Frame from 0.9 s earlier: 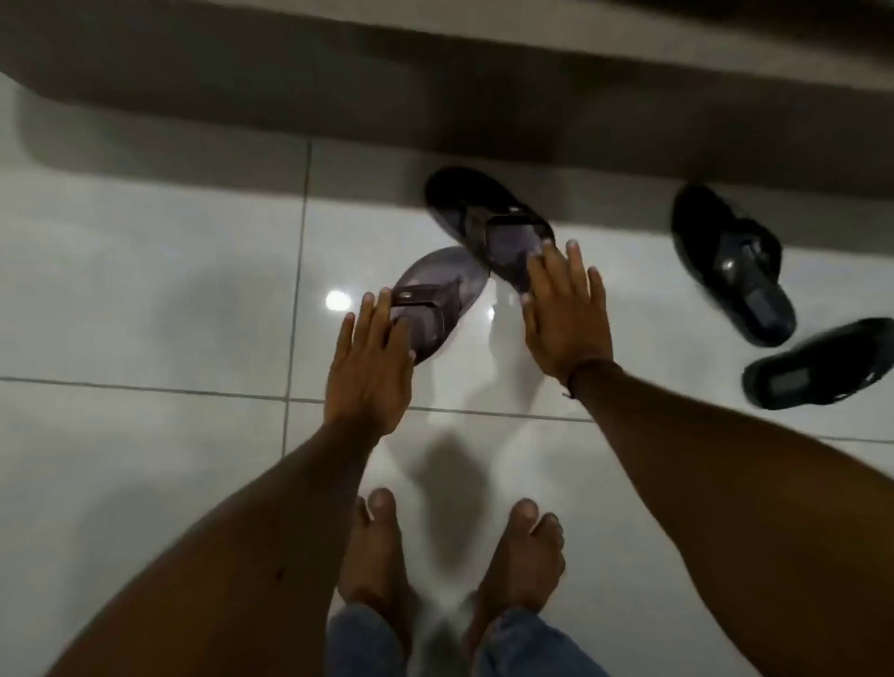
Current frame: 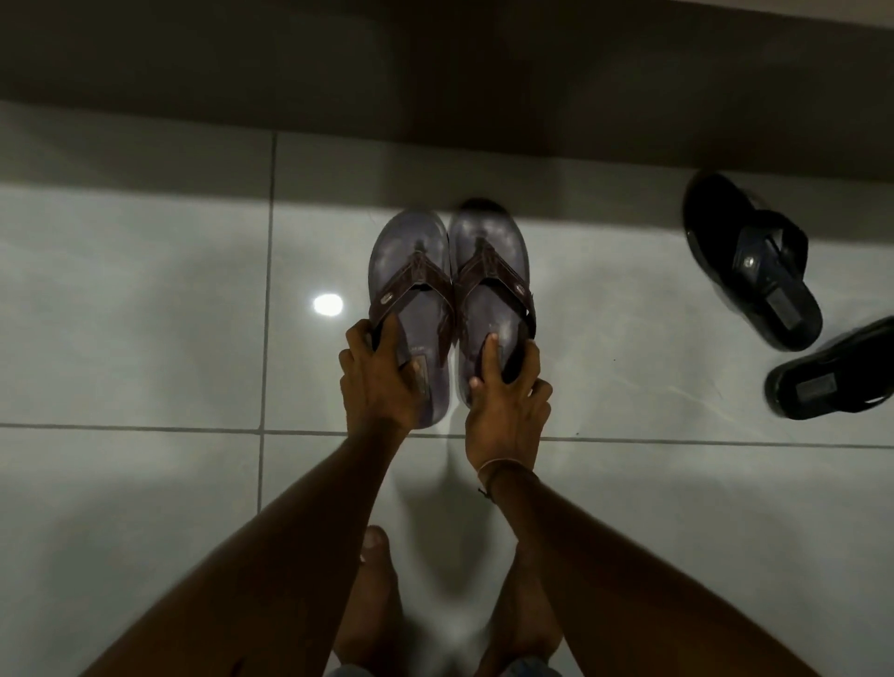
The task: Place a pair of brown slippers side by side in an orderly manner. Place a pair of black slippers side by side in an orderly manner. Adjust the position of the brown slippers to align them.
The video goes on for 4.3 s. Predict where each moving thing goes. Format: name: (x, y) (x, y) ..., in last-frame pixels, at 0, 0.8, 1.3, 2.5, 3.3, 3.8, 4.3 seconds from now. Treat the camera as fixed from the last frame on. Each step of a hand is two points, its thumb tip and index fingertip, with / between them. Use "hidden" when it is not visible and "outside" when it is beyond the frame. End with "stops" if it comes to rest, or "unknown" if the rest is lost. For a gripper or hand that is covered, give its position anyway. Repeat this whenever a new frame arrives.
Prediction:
brown slipper: (411, 310) (409, 307) (409, 307) (409, 307) (409, 307) (403, 318) (393, 326)
brown slipper: (493, 300) (493, 310) (493, 310) (493, 310) (493, 310) (482, 313) (473, 324)
black slipper: (751, 260) (751, 260) (751, 260) (752, 322) (744, 329) stops
black slipper: (835, 373) (835, 373) (835, 373) (803, 328) (819, 331) stops
left hand: (425, 360)/(393, 315) (441, 390)/(429, 355) (805, 329)/(770, 286) (753, 396)/(750, 318) (397, 410)/(375, 370) (400, 402)/(389, 342) (398, 411)/(380, 353)
right hand: (478, 384)/(498, 337) (568, 419)/(596, 379) (825, 396)/(863, 389) (814, 392)/(830, 340) (521, 394)/(528, 350) (495, 394)/(495, 341) (487, 399)/(487, 350)

